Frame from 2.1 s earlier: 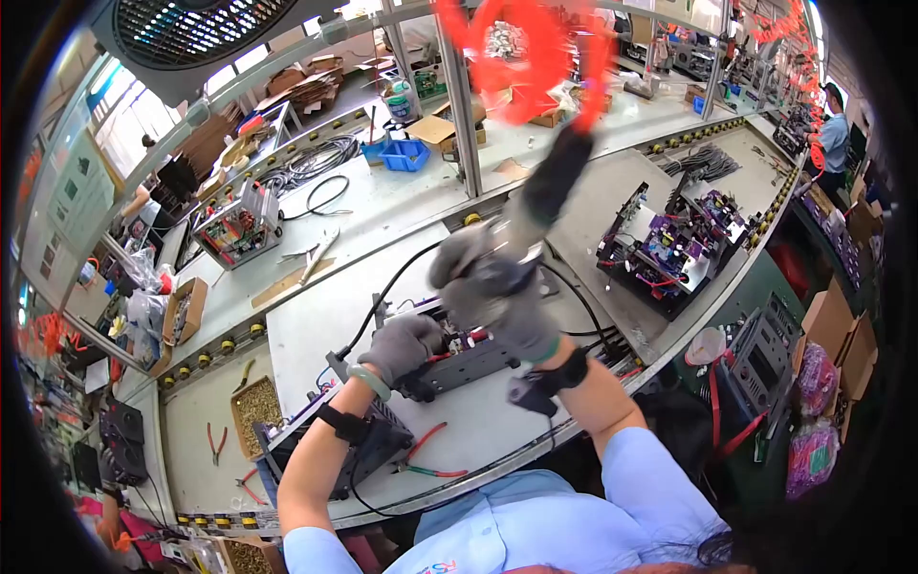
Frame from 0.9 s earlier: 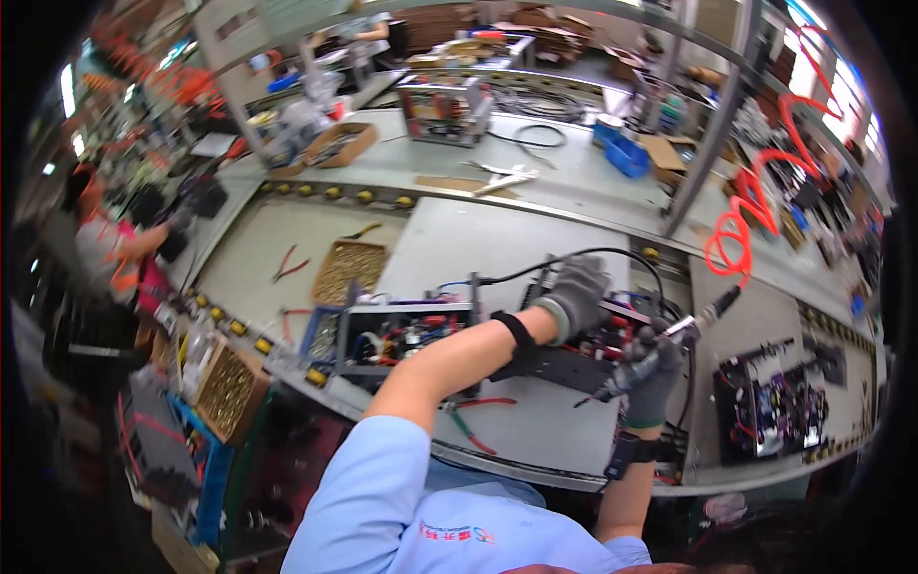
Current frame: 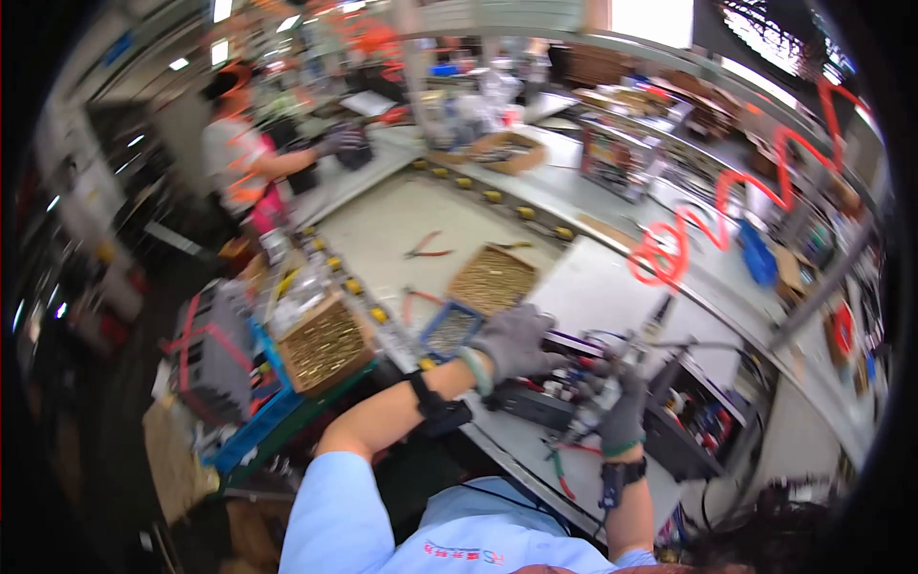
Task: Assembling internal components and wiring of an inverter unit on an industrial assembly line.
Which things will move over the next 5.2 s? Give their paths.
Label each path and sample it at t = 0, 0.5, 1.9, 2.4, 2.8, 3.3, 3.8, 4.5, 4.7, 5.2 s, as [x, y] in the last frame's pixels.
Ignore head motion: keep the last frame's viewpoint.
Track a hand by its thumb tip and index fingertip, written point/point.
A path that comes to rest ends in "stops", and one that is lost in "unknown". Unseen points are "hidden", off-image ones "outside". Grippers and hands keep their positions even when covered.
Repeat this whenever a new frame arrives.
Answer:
pneumatic screwdriver with orange hose: [628, 362] [631, 367] [640, 379] [641, 378] [641, 376] [643, 374] [638, 370] [647, 370] [634, 380] [636, 379]
left hand: [560, 362]/[548, 325] [583, 373]/[588, 338] [571, 355]/[578, 333] [585, 368]/[575, 345] [576, 364]/[578, 345] [578, 363]/[575, 341] [319, 322]/[325, 315] [436, 332]/[436, 329] [462, 333]/[464, 324] [447, 323]/[446, 324]
right hand: [625, 362]/[606, 351] [636, 368]/[625, 353] [644, 375]/[634, 354] [644, 379]/[635, 359] [644, 378]/[630, 355] [642, 376]/[632, 355] [639, 379]/[629, 357] [645, 381]/[638, 358] [639, 388]/[631, 366] [631, 390]/[622, 363]

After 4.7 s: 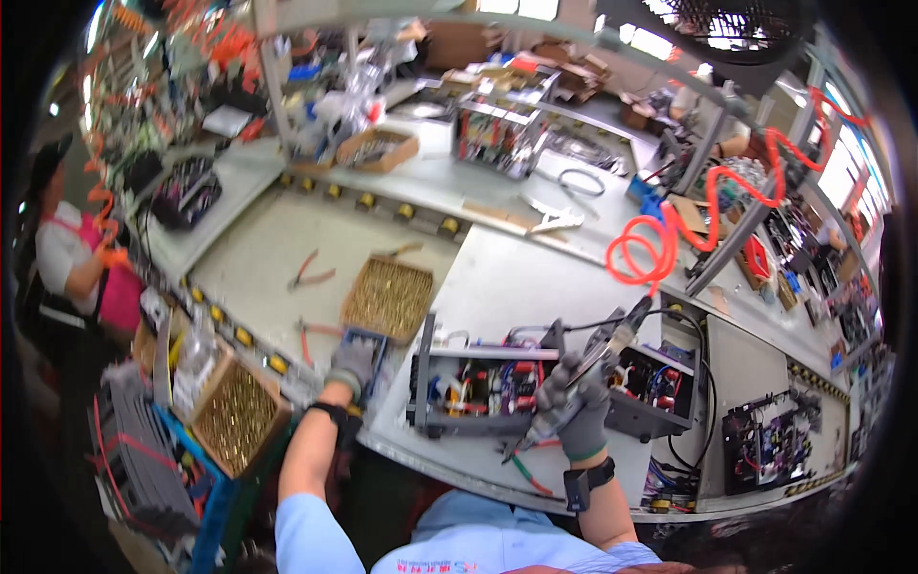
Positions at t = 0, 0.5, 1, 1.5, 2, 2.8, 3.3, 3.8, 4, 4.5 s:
pneumatic screwdriver with orange hose: [585, 376] [586, 374] [603, 390] [686, 428] [689, 450] [664, 436] [631, 413] [631, 404] [640, 403] [657, 409]
left hand: [379, 355]/[378, 344] [361, 348]/[360, 349] [339, 344]/[349, 346] [494, 420]/[501, 442] [520, 430]/[533, 437] [508, 410]/[521, 425] [466, 397]/[484, 411] [459, 401]/[475, 416] [464, 400]/[479, 416] [471, 401]/[482, 414]
right hand: [594, 384]/[577, 361] [585, 387]/[567, 361] [600, 393]/[585, 363] [654, 441]/[678, 385] [662, 455]/[683, 410] [628, 461]/[634, 410] [592, 435]/[609, 358] [593, 431]/[601, 361] [607, 436]/[617, 368] [619, 438]/[630, 369]

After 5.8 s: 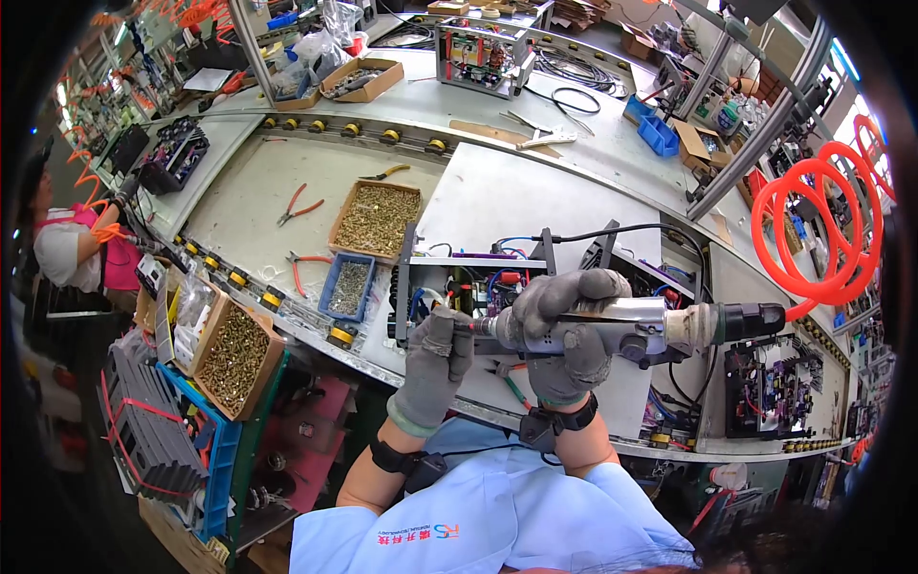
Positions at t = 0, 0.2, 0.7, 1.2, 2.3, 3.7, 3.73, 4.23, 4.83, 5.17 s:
pneumatic screwdriver with orange hose: [628, 327] [626, 322] [635, 321] [516, 152] [385, 160] [664, 355] [663, 351] [664, 354] [642, 348] [649, 350]
left hand: [440, 316]/[465, 325] [432, 311]/[465, 318] [448, 316]/[471, 322] [398, 281]/[372, 254] [423, 291]/[397, 259] [531, 351]/[547, 355] [527, 351]/[543, 357] [535, 333]/[548, 339] [553, 319]/[565, 336] [564, 323]/[577, 342]
right hand: [582, 349]/[594, 276] [579, 343]/[592, 267] [592, 353]/[600, 269] [450, 174]/[453, 139] [354, 203]/[367, 186] [649, 360]/[657, 315] [648, 357]/[658, 311] [669, 365]/[676, 319] [673, 357]/[670, 322] [684, 364]/[684, 325]

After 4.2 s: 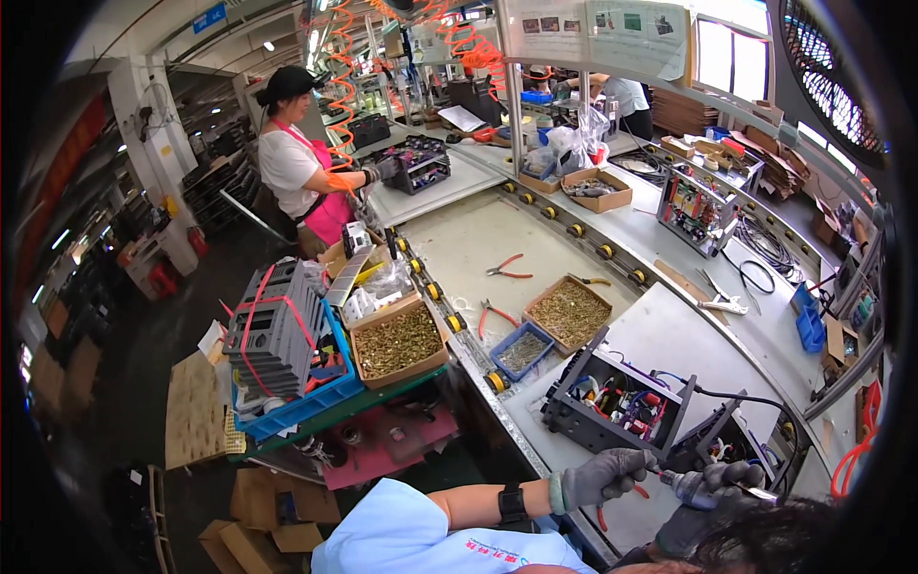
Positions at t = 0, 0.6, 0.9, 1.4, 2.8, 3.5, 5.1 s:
pneumatic screwdriver with orange hose: [732, 492] [716, 494] [719, 499] [825, 466] [782, 342] [848, 353] [783, 449]
black open inverter chassis: [620, 403] [620, 403] [620, 403] [620, 403] [620, 403] [620, 403] [658, 365]
left hand: [645, 452]/[651, 463] [665, 445]/[665, 465] [672, 449]/[672, 471] [700, 426]/[718, 390] [709, 438]/[713, 407] [707, 436]/[714, 406] [665, 353]/[662, 341]
right hand: [731, 502]/[752, 466] [734, 510]/[746, 480] [739, 520]/[755, 488] [813, 462]/[822, 427] [753, 346]/[760, 343] [807, 360]/[812, 360] [755, 456]/[772, 434]

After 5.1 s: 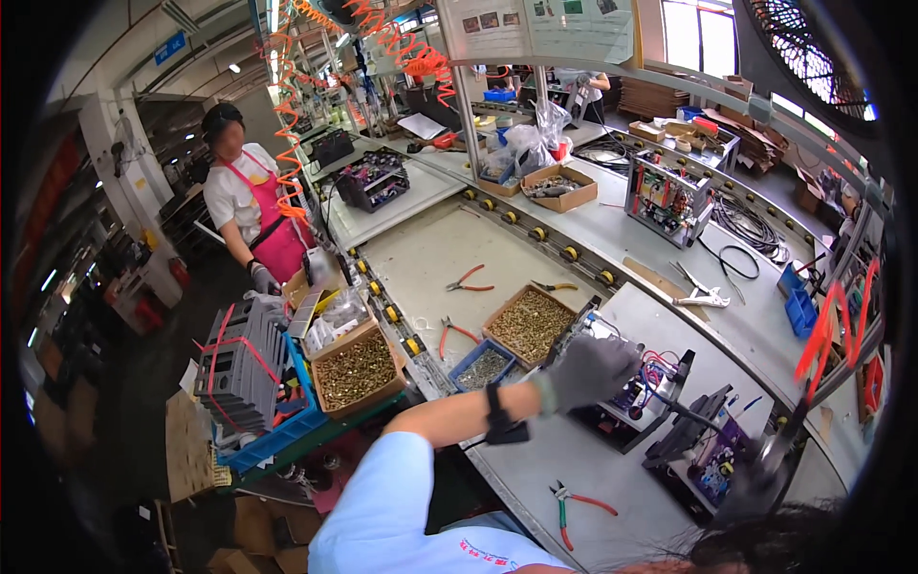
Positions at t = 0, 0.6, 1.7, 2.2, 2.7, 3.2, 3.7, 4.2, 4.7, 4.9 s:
pneumatic screwdriver with orange hose: [767, 459] [690, 495] [671, 545] [660, 548] [661, 534] [670, 540] [692, 528] [651, 450] [656, 471] [651, 481]
black open inverter chassis: [706, 456] [676, 488] [694, 469] stops
black open inverter chassis: [620, 380] [569, 429] [570, 401] stops
left hand: [627, 366]/[624, 353] [572, 465]/[589, 408] [403, 361]/[402, 359] [484, 378]/[480, 376] [475, 363]/[472, 362] [471, 363]/[467, 365] [461, 350]/[463, 353] [504, 415]/[523, 421] [522, 414]/[540, 429] [527, 418]/[541, 434]
right hand: [735, 468]/[755, 444] [672, 505]/[701, 487] [633, 523]/[668, 502] [628, 528]/[661, 513] [627, 513]/[659, 497] [635, 517]/[666, 504] [639, 514]/[668, 489] [586, 474]/[609, 410] [590, 475]/[612, 427] [586, 494]/[603, 438]

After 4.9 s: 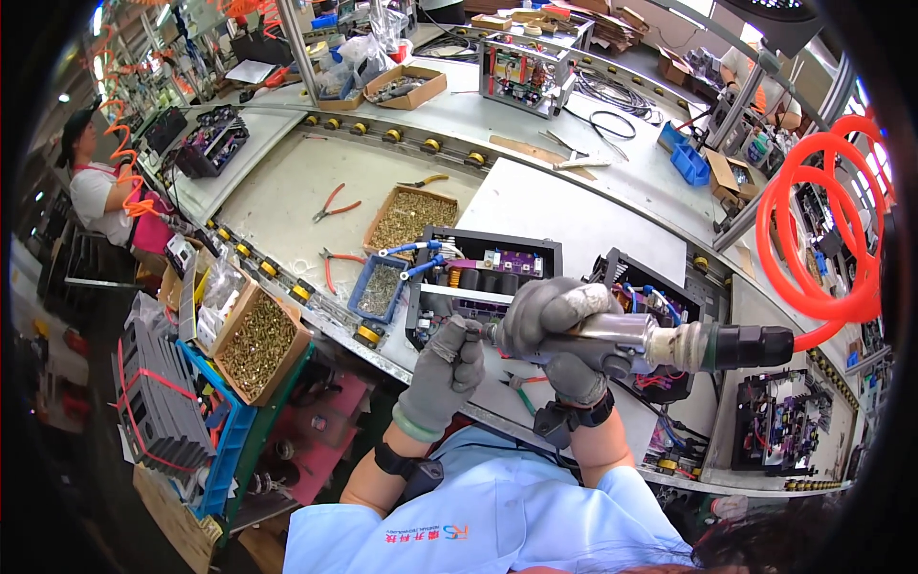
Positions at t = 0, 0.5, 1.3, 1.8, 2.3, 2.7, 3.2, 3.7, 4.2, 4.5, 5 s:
pneumatic screwdriver with orange hose: [634, 343] [605, 255] [447, 189] [397, 189] [404, 186] [644, 334] [719, 413] [733, 414] [728, 435] [738, 434] [743, 291]
left hand: [451, 321]/[473, 333] [411, 301]/[419, 289] [430, 310]/[438, 288] [430, 308]/[431, 290] [362, 343]/[367, 323] [488, 379]/[501, 361] [564, 390]/[578, 389] [565, 359]/[577, 366] [571, 356]/[580, 375] [585, 361]/[586, 382] [598, 322]/[577, 275]
right hand: [568, 381]/[558, 313] [534, 275]/[536, 212] [400, 227]/[404, 196] [368, 235]/[375, 220] [378, 237]/[385, 214] [552, 347]/[569, 306] [680, 410]/[701, 372] [698, 410]/[721, 368] [686, 438]/[711, 392] [696, 440]/[724, 389] [702, 276]/[715, 246]

